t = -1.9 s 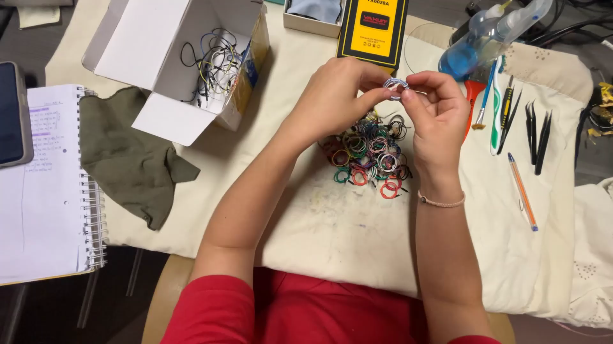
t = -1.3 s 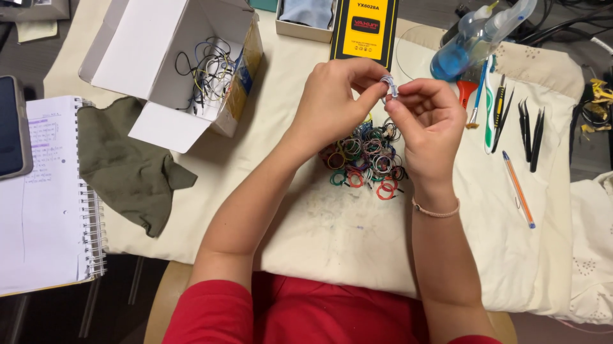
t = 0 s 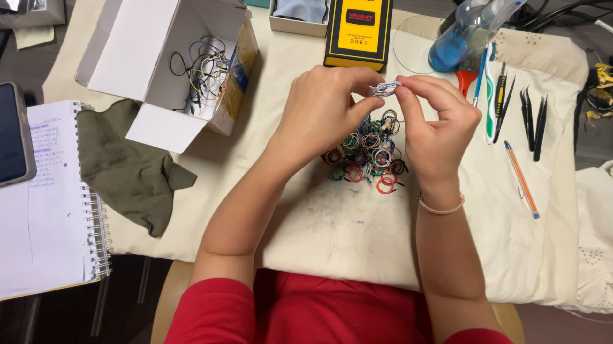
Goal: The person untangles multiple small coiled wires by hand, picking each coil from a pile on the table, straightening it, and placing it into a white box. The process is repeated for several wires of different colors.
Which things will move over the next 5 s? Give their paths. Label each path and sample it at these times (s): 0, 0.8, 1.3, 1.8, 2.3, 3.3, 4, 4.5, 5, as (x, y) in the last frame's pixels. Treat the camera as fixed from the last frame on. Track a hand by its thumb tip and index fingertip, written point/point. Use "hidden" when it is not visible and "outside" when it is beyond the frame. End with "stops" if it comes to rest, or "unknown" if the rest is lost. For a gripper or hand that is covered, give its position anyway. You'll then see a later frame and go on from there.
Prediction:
pale blue-white wire: (385, 89) (387, 85) (401, 91) (401, 100) (400, 97) (405, 95) (414, 85) (408, 98) (405, 99)
left hand: (379, 101)/(380, 85) (382, 78)/(378, 76) (393, 85)/(390, 87) (399, 88)/(406, 96) (394, 86)/(389, 87) (401, 96)/(392, 101) (398, 90)/(406, 78) (400, 93)/(400, 92) (399, 91)/(397, 88)
right hand: (402, 83)/(399, 82) (410, 92)/(416, 85) (413, 91)/(419, 88) (406, 112)/(410, 106) (425, 103)/(422, 102) (413, 96)/(420, 100) (424, 91)/(430, 91) (423, 90)/(425, 84) (425, 92)/(404, 96)

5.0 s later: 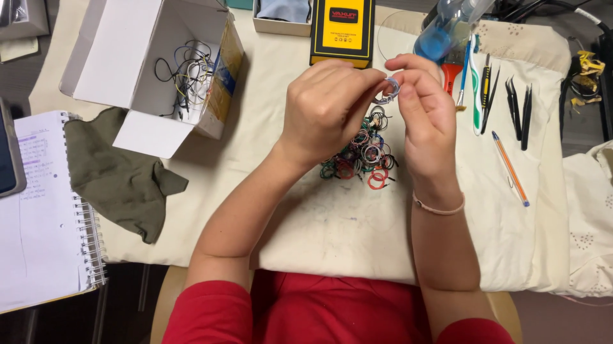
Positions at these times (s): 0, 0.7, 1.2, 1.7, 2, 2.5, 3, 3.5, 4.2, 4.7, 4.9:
pale blue-white wire: (387, 91) (384, 98) (389, 98) (385, 90) (381, 96) (396, 103) (381, 86) (376, 83) (384, 64) (384, 71) (419, 59)
left hand: (380, 82)/(378, 80) (380, 89)/(392, 65) (377, 91)/(382, 93) (380, 84)/(387, 86) (373, 90)/(378, 90) (388, 101)/(396, 97) (371, 78)/(376, 71) (370, 79)/(370, 80) (366, 63)/(371, 58) (371, 69)/(374, 63) (385, 132)/(388, 130)
right hand: (406, 82)/(387, 88) (403, 80)/(411, 78) (405, 73)/(386, 78) (397, 89)/(404, 65) (397, 98)/(394, 83) (412, 83)/(426, 75) (385, 99)/(378, 88) (388, 72)/(385, 85) (440, 80)/(433, 82) (437, 69)/(454, 55) (460, 60)/(475, 57)

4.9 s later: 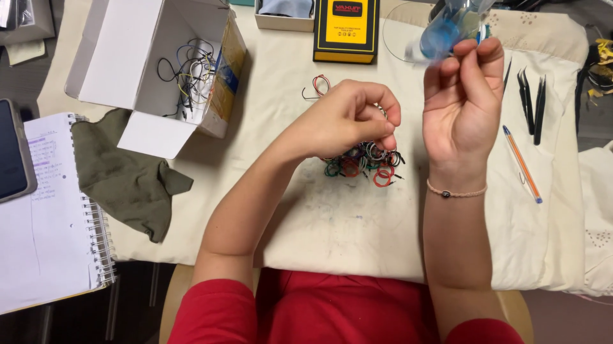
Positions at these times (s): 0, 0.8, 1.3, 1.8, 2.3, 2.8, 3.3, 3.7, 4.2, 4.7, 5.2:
pale blue-white wire: (426, 53) (376, 50) (388, 60) (401, 70) (375, 78) (375, 102) (356, 71) (276, 55) (357, 90) (407, 33) (412, 76)
left hand: (391, 129)/(395, 127) (364, 61)/(364, 61) (376, 66)/(376, 62) (385, 80)/(388, 76) (359, 53)/(365, 64) (374, 87)/(372, 95) (343, 47)/(357, 74) outside/(254, 44) (362, 48)/(327, 76) (304, 18)/(299, 59) (373, 93)/(378, 98)
right hand: (470, 53)/(485, 49) (418, 109)/(417, 115) (387, 85)/(389, 90) (401, 79)/(405, 77) (432, 87)/(430, 104) (508, 65)/(482, 42) (494, 66)/(478, 10) (560, 52)/(568, 18) (359, 104)/(362, 76) (564, 41)/(548, 60) (494, 48)/(489, 64)

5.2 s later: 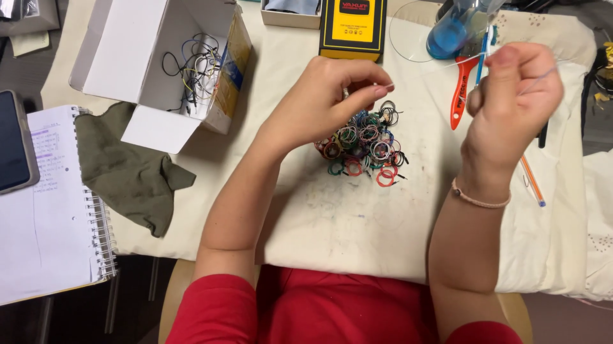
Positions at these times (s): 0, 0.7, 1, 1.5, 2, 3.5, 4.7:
pale blue-white wire: (421, 74) (368, 20) (362, 19) (359, 57) (370, 79) (372, 68) (446, 85)
left hand: (381, 90)/(386, 96) (297, 0)/outside outside/(280, 9) (312, 16)/(321, 23) (359, 49)/(351, 12) (287, 53)/(302, 63) (377, 126)/(387, 93)
right hand: (505, 47)/(500, 63) (558, 42)/(539, 63) (555, 41)/(535, 63) (410, 83)/(432, 37) (362, 105)/(363, 107) (436, 83)/(438, 104) (552, 59)/(533, 103)

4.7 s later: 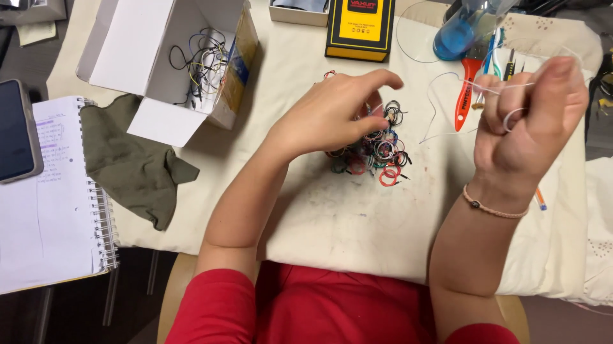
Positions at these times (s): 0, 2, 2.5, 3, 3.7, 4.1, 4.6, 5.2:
pale blue-white wire: (460, 84) hidden hidden (208, 68) stops
pink wire: hidden hidden hidden (384, 107) (370, 91) (375, 49) (404, 76) (418, 87)
black coiled wire: (394, 113) (394, 113) (386, 112) (395, 100) (372, 93) (403, 91) (387, 115) (387, 115)
left hand: (385, 125)/(396, 92) (240, 38)/(249, 30) unknown
right hand: (565, 61)/(544, 105) (363, 138)/(371, 97) (374, 107)/(378, 109) (399, 89)/(394, 86) (383, 89)/(384, 81) (413, 86)/(413, 74) (416, 74)/(418, 73) (444, 73)/(442, 76)

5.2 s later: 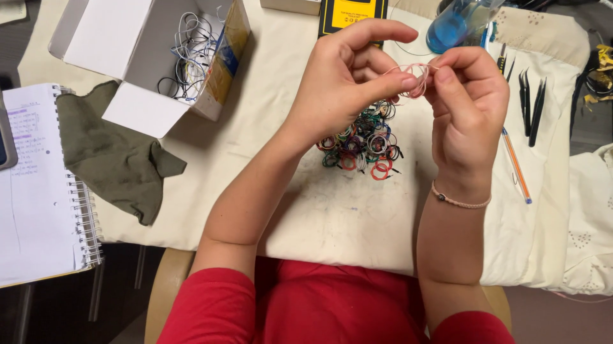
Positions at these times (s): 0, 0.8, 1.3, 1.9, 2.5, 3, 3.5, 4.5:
pink wire: (415, 80) (405, 52) (422, 51) (424, 76) (399, 92) (421, 76) (422, 82) (409, 81)
left hand: (414, 83)/(411, 43) outside/(308, 29) outside/(265, 14) (398, 86)/(399, 30) (398, 76)/(408, 67) (409, 78)/(415, 70) (411, 83)/(413, 76) (400, 72)/(400, 85)
right hand: (440, 67)/(438, 70) (530, 59)/(533, 63) (506, 59)/(501, 51) (541, 67)/(536, 53) (406, 102)/(416, 85) (433, 79)/(433, 77) (420, 85)/(449, 79) (428, 83)/(418, 97)

